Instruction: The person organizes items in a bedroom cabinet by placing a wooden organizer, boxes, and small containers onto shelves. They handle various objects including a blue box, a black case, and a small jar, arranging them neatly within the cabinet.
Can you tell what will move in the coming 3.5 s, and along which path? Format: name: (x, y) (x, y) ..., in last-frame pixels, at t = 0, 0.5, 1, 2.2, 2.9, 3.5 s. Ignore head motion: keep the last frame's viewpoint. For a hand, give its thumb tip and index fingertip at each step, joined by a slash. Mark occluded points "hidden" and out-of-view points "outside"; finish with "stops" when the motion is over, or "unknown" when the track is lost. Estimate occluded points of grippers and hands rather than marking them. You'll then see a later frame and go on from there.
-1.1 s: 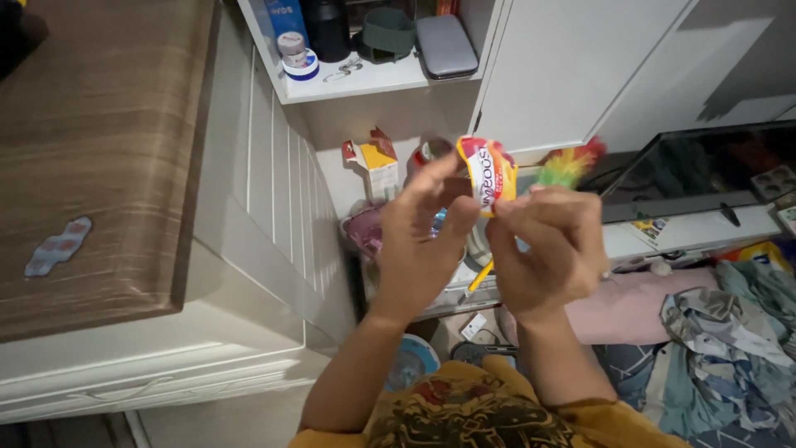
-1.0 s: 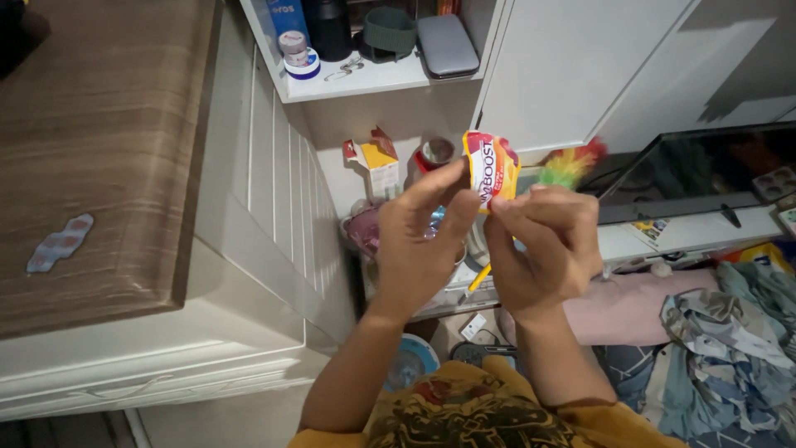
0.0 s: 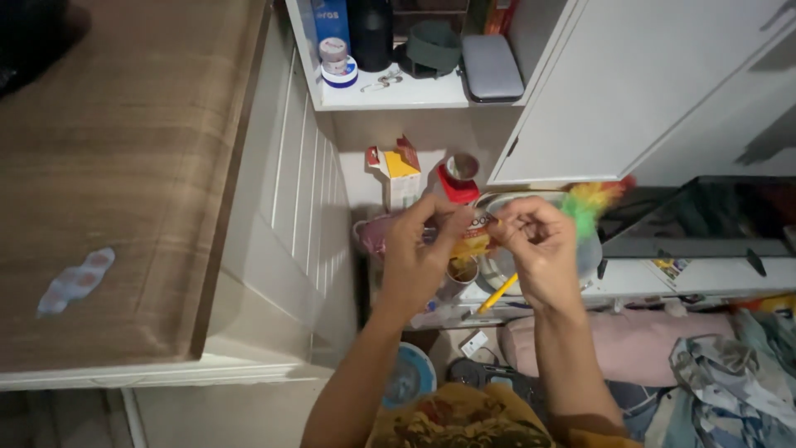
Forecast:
yellow and red Imboost sachet: (474, 238) (478, 184) (487, 53) (495, 46) stops
left hand: (474, 214)/(467, 222) (475, 168)/(469, 167) (483, 70)/(475, 55) (435, 201)/(434, 182) (497, 284)/(508, 268) (620, 200)/(623, 186)
right hand: (493, 220)/(501, 216) (499, 169)/(495, 177) (542, 127)/(550, 109) (500, 194)/(499, 182) (549, 290)/(550, 276) (742, 136)/(743, 121)

